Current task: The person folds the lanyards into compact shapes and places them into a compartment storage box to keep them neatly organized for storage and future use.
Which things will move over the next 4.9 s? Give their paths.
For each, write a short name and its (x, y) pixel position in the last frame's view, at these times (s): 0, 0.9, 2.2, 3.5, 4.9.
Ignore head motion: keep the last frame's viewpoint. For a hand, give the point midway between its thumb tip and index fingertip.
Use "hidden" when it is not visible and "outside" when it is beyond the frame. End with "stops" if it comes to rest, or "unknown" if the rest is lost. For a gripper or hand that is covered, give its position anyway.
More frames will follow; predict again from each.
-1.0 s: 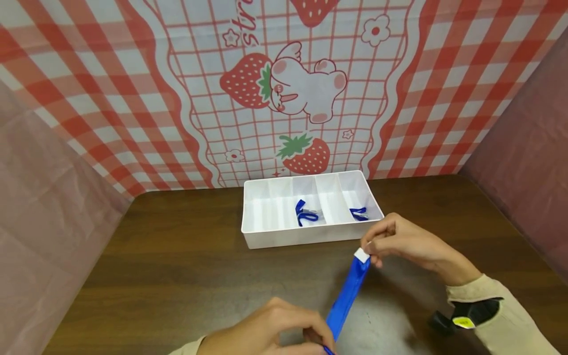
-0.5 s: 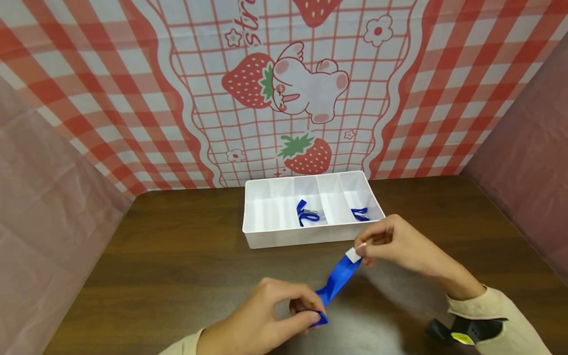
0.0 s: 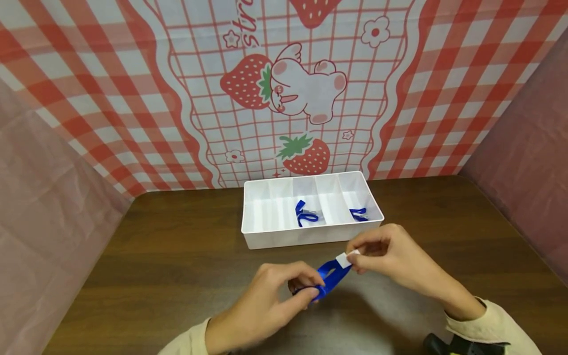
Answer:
blue lanyard with white clip: (329, 277) (315, 270) (322, 250) (317, 256) (326, 251)
left hand: (326, 287) (328, 261) (312, 253) (322, 259) (315, 248)
right hand: (353, 256) (331, 263) (351, 239) (346, 246) (358, 245)

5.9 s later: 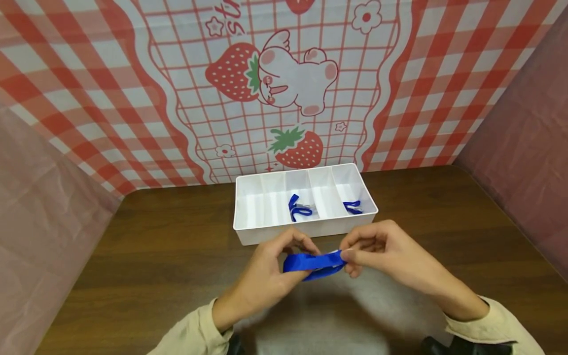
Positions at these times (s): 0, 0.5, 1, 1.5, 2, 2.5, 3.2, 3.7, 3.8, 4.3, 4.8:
blue lanyard with white clip: (314, 264) (312, 267) (332, 259) (340, 261) (347, 279) (341, 293) (331, 308) (317, 276) (314, 273) (306, 264) (309, 265)
left hand: (320, 259) (326, 267) (321, 265) (327, 281) (340, 301) (339, 299) (338, 292) (322, 261) (321, 258) (313, 248) (316, 253)
right hand: (345, 253) (339, 256) (362, 241) (368, 241) (367, 250) (354, 269) (340, 290) (326, 283) (325, 281) (317, 280) (318, 274)

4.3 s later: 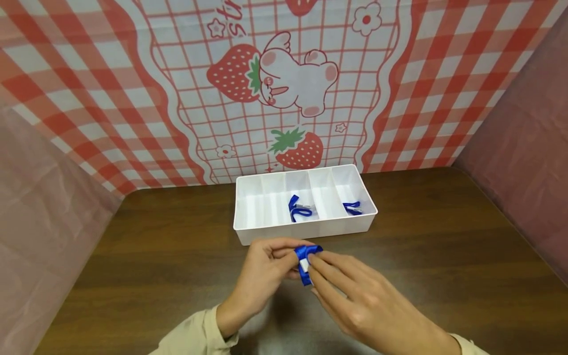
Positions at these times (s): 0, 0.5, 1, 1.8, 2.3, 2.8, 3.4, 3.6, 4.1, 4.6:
blue lanyard with white clip: (306, 263) (308, 265) (322, 255) (306, 269) (288, 221) (252, 199) (245, 215) (245, 214) (252, 213) (252, 213)
left hand: (313, 248) (316, 253) (323, 247) (303, 261) (262, 242) (261, 248) (260, 250) stops
right hand: (316, 279) (318, 273) (335, 252) (321, 266) (302, 220) (267, 197) (255, 208) (257, 214) (294, 223) unknown

